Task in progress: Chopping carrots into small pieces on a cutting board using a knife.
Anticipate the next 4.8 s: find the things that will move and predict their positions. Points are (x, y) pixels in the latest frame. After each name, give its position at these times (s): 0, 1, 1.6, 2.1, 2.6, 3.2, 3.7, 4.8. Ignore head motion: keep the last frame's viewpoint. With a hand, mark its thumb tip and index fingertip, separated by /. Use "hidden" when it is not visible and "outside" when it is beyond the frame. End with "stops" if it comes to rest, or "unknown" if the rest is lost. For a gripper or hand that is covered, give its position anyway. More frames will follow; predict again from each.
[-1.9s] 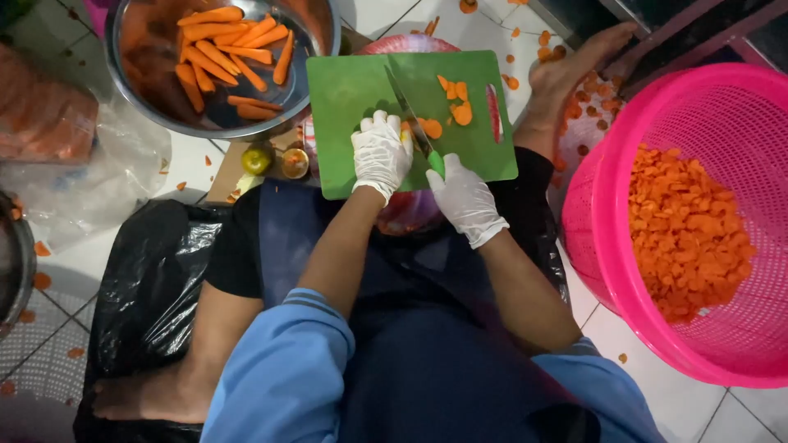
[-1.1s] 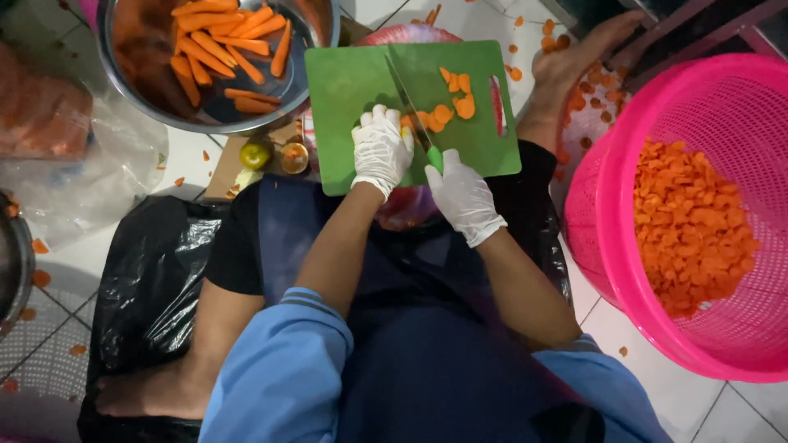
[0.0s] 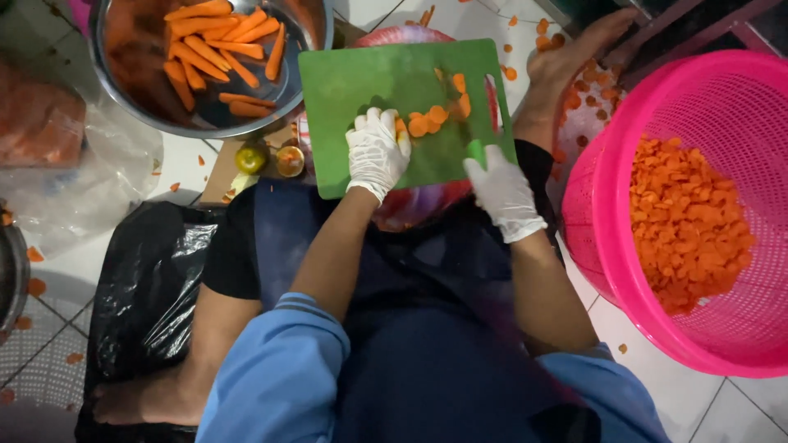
green-handled knife: (463, 123) (450, 131) (456, 126) (449, 128) (451, 128) (446, 134) (455, 143) (442, 147)
peeled carrot: (393, 126) (401, 119) (403, 119) (402, 119) (403, 120) (407, 119) (405, 120) (395, 104)
left hand: (403, 134)/(393, 119) (414, 136)/(407, 104) (416, 136)/(408, 104) (415, 134)/(407, 103) (416, 135)/(409, 104) (420, 135)/(412, 103) (420, 137)/(409, 106) (411, 113)/(391, 90)
right hand: (466, 161)/(480, 158) (459, 167)/(470, 173) (465, 168)/(475, 174) (459, 171)/(470, 173) (455, 170)/(467, 175) (452, 177)/(463, 181) (454, 165)/(462, 175) (444, 173)/(455, 180)

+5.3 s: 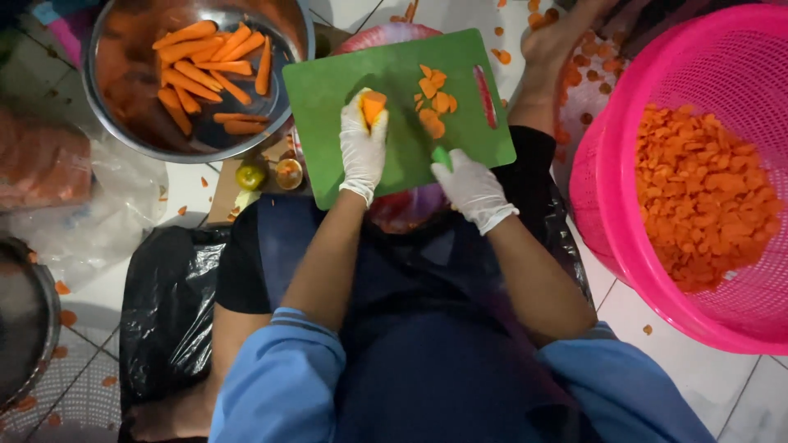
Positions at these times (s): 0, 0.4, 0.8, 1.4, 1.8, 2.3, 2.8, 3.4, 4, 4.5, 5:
green-handled knife: (431, 138) (451, 130) (424, 140) (423, 139) (421, 133) (420, 135) (413, 131) (418, 137) (418, 139) (423, 143) (417, 136)
peeled carrot: (372, 107) (396, 126) (395, 129) stops
left hand: (385, 112)/(366, 90) (405, 140)/(394, 115) (402, 141)/(389, 123) (397, 144)/(389, 126) stops
right hand: (439, 163)/(453, 162) (460, 165)/(472, 165) (436, 180)/(451, 179) (435, 180)/(451, 177) (435, 176)/(451, 173) (432, 178)/(448, 175) (429, 167)/(440, 164) (431, 175)/(448, 175) stops

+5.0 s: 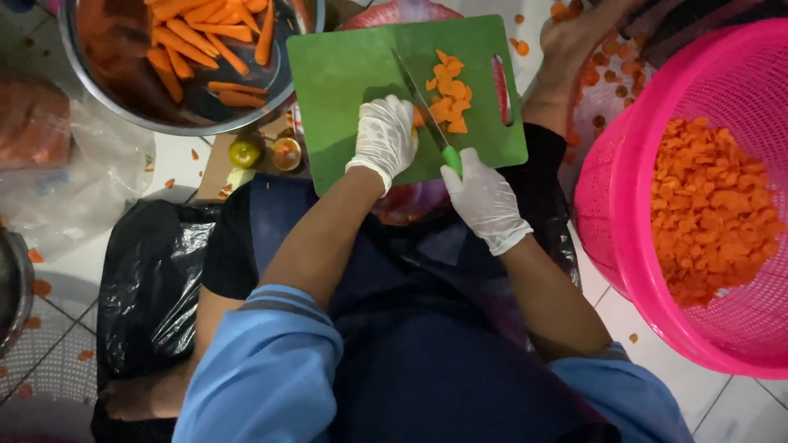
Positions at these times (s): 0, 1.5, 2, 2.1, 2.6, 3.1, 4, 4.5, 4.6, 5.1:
green-handled knife: (432, 123) (430, 120) (431, 115) (433, 114) (429, 120) (429, 123) (421, 117) (423, 106) (420, 116) (421, 116)
peeled carrot: (409, 118) (411, 117) (411, 117) (409, 111) (411, 117) (408, 117) (403, 114) (406, 103) (403, 110) (403, 113)
left hand: (410, 131)/(397, 114) (412, 129)/(402, 114) (406, 130)/(398, 115) (407, 129)/(400, 114) (408, 128)/(399, 114) (406, 125)/(401, 116) (399, 115)/(394, 116) (395, 113)/(396, 112) stops
right hand: (444, 169)/(462, 167) (440, 158)/(456, 157) (444, 153)/(460, 150) (446, 158)/(463, 156) (442, 166)/(459, 165) (443, 165)/(460, 164) (437, 159)/(455, 158) (432, 140)/(452, 139) (429, 151)/(446, 147) (436, 154)/(453, 148)

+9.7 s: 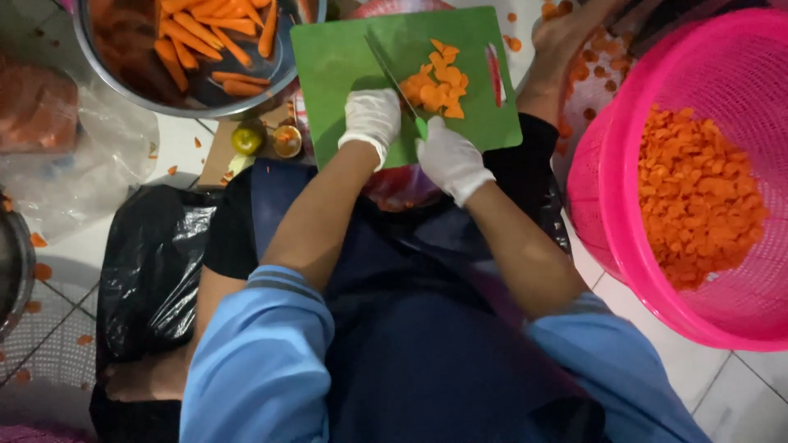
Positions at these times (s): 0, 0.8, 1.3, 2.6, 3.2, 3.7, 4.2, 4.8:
green-handled knife: (408, 103) (406, 99) (401, 99) (416, 101) (431, 110) (431, 115) (451, 118) (422, 108)
peeled carrot: (393, 103) (392, 99) (388, 105) (378, 98) (375, 99) (278, 118) hidden hidden
left hand: (382, 107)/(388, 116) (382, 107)/(384, 116) (378, 105)/(380, 115) (380, 105)/(370, 102) (373, 93)/(369, 94) (289, 113)/(280, 112) (393, 87)/(385, 68) (381, 94)/(382, 78)
right hand: (422, 140)/(436, 132) (420, 137)/(433, 131) (416, 130)/(428, 128) (428, 138)/(441, 139) (437, 155)/(449, 160) (437, 160)/(446, 166) (460, 167)/(459, 166) (433, 159)/(443, 154)

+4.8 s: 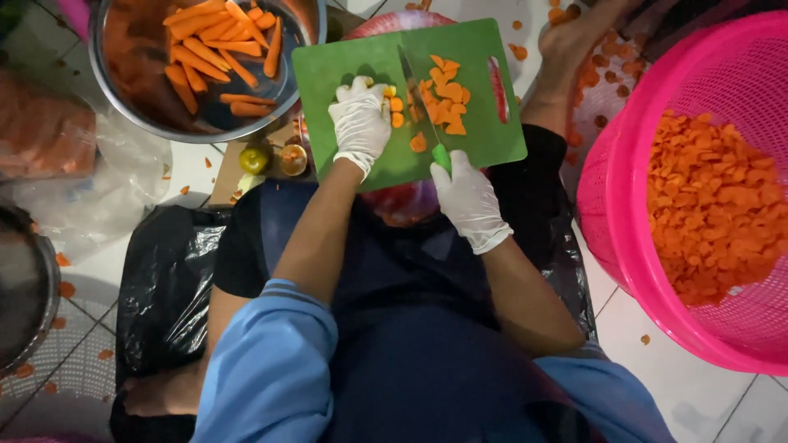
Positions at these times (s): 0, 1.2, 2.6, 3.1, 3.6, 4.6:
green-handled knife: (426, 121) (416, 131) (448, 131) (452, 130) (452, 131) (442, 136)
left hand: (386, 107)/(387, 91) (398, 109)/(389, 103) (398, 115)/(385, 97) (412, 113)/(402, 82) (414, 117)/(406, 83) (436, 83)/(426, 42)
right hand: (438, 171)/(448, 165) (425, 170)/(441, 169) (459, 175)/(471, 176) (457, 165)/(465, 169) (456, 162)/(463, 169) (445, 169)/(462, 169)

